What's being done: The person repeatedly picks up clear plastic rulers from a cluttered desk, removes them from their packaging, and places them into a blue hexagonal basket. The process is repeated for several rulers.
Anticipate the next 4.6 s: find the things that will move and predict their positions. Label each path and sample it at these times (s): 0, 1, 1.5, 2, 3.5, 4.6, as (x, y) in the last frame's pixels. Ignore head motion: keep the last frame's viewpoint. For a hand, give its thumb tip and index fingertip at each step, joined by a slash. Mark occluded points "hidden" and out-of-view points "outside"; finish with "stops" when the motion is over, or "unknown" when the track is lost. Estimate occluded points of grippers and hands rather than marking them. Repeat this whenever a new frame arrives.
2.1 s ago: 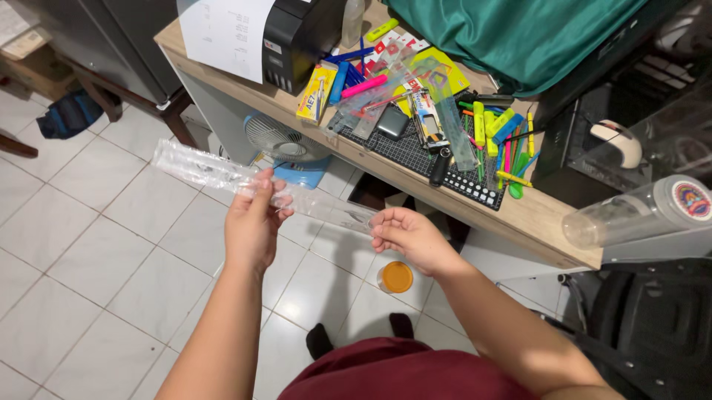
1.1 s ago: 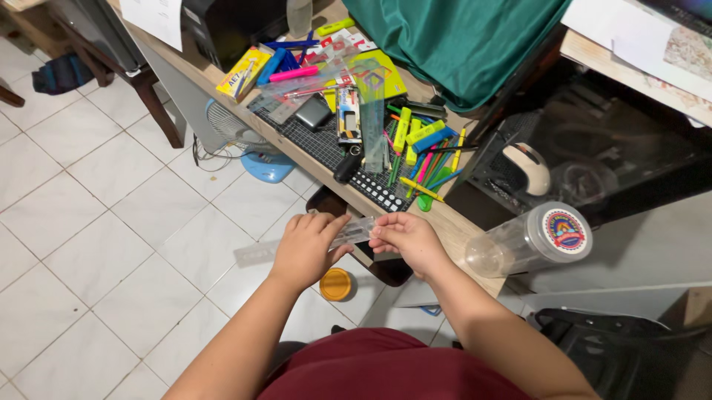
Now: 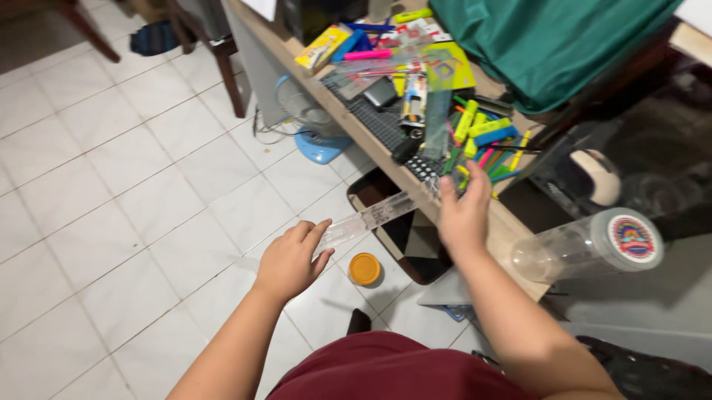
clear plastic ruler: (339, 231) (179, 345) (161, 361) (233, 296) (358, 95) (378, 48)
left hand: (331, 252)/(328, 222) (184, 370)/(176, 335) (162, 384)/(157, 348) (226, 321)/(224, 287) (318, 114)/(321, 120) (349, 58)/(355, 64)
right hand: (442, 180)/(468, 165) (214, 369)/(196, 317) (244, 305)/(260, 252) (312, 252)/(348, 207) (399, 69)/(426, 52) (400, 62)/(411, 31)

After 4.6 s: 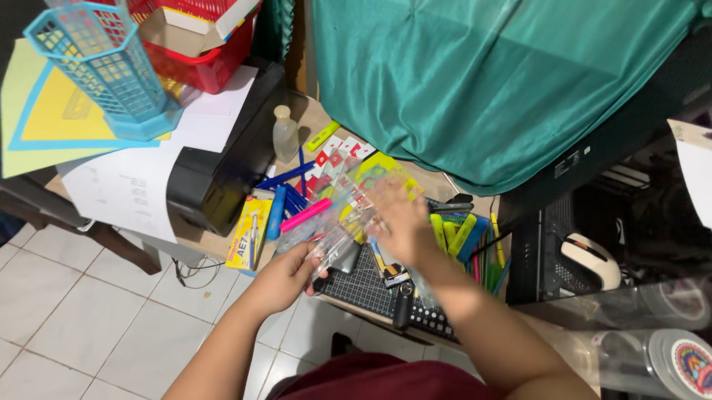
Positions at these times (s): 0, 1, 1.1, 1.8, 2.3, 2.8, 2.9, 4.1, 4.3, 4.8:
clear plastic ruler: (345, 231) (292, 184) (286, 179) (254, 119) (272, 105) (298, 122) (304, 124) (269, 89) (265, 69) (146, 1)
left hand: (317, 261)/(323, 259) (289, 195)/(296, 192) (279, 193)/(287, 191) (199, 170)/(213, 170) (230, 164)/(241, 162) (254, 168)/(263, 166) (256, 168)/(263, 167) (237, 180)/(239, 153) (226, 176)/(228, 149) (130, 138)/(136, 89)
right hand: (372, 229)/(372, 195) (315, 187)/(321, 166) (307, 187)/(313, 191) (276, 144)/(280, 149) (303, 124)/(320, 86) (359, 107)/(390, 71) (366, 111)/(415, 97) (295, 108)/(333, 63) (298, 94)/(359, 56) (191, 45)/(191, 25)

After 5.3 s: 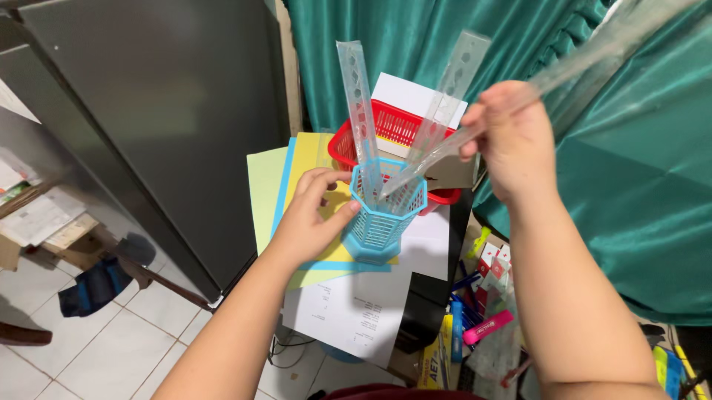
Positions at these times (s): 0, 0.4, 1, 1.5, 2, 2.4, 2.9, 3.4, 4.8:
clear plastic ruler: (534, 91) (410, 83) (372, 124) (351, 112) (347, 110) (357, 110) (357, 112) (376, 132) hidden
left hand: (356, 208)/(348, 176) (367, 204)/(357, 173) (356, 199)/(353, 176) (360, 153)/(367, 147) (368, 149)/(362, 144) (372, 153)/(367, 141) (373, 169)/(353, 135) (386, 224)/(349, 208) outside/(580, 387)
right hand: (497, 97)/(489, 98) (376, 134)/(382, 125) (345, 177)/(356, 162) (383, 178)/(397, 161) (413, 156)/(421, 161) (406, 163)/(412, 157) (411, 177)/(428, 163) (529, 247)/(537, 227) (604, 396)/(605, 380)

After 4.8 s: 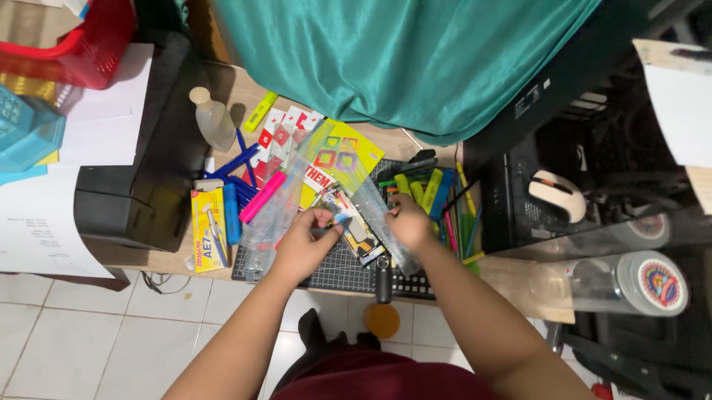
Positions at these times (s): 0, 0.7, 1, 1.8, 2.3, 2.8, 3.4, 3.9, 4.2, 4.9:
clear stencil ruler with blue label: (378, 217) (414, 207) (396, 233) (312, 317) (260, 315) outside outside outside outside outside
left hand: (338, 227)/(328, 215) (392, 232)/(381, 217) (402, 225)/(408, 205) (216, 337)/(223, 296) outside/(157, 360) outside outside outside outside outside
right hand: (387, 214)/(392, 199) (438, 223)/(426, 216) (434, 255)/(420, 248) (423, 291)/(416, 287) (356, 243)/(350, 238) (249, 327)/(240, 313) outside outside outside (323, 376)/(305, 374)

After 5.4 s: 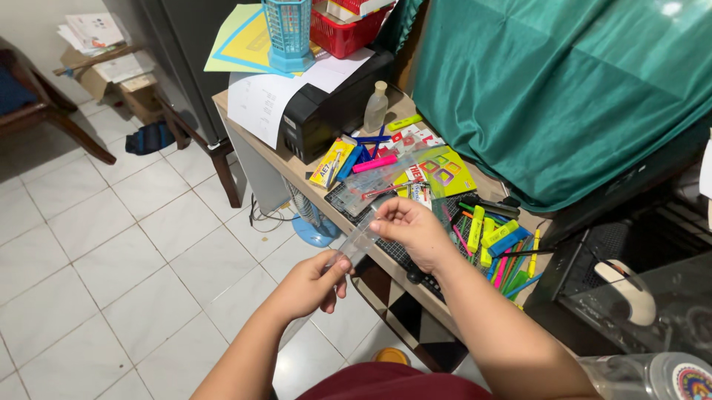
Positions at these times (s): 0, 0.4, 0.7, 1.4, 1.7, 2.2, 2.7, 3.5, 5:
clear stencil ruler with blue label: (332, 270) (309, 295) (269, 308) (123, 373) (88, 390) (100, 382) (159, 290) (180, 245) outside
left hand: (346, 263)/(351, 275) (329, 261)/(341, 257) (290, 274)/(303, 280) (143, 340)/(155, 349) (106, 359)/(117, 364) (116, 358)/(126, 364) (88, 393)/(110, 391) (114, 356)/(128, 359) outside
right hand: (376, 226)/(378, 217) (344, 246)/(344, 238) (304, 256)/(305, 250) (155, 297)/(163, 293) (120, 294)/(128, 293) (128, 303)/(138, 301) (229, 183)/(232, 185) (178, 209)/(159, 221) outside

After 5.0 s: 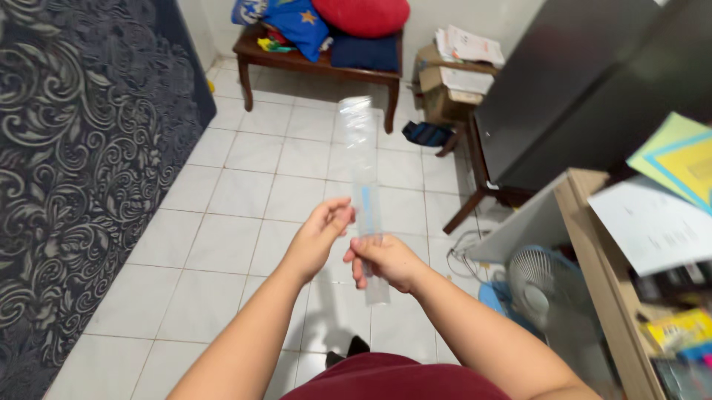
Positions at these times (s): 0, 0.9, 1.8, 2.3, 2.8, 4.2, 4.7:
clear stencil ruler with blue label: (366, 202) (346, 150) (394, 119) (455, 191) (515, 273) outside outside
left hand: (341, 213)/(345, 200) (328, 93)/(334, 93) (414, 107)/(409, 120) (476, 202)/(472, 209) (543, 298)/(530, 296) outside outside
right hand: (356, 240)/(352, 259) (347, 184)/(356, 208) (438, 124)/(439, 124) (506, 219)/(503, 221) (587, 331)/(582, 330) outside outside

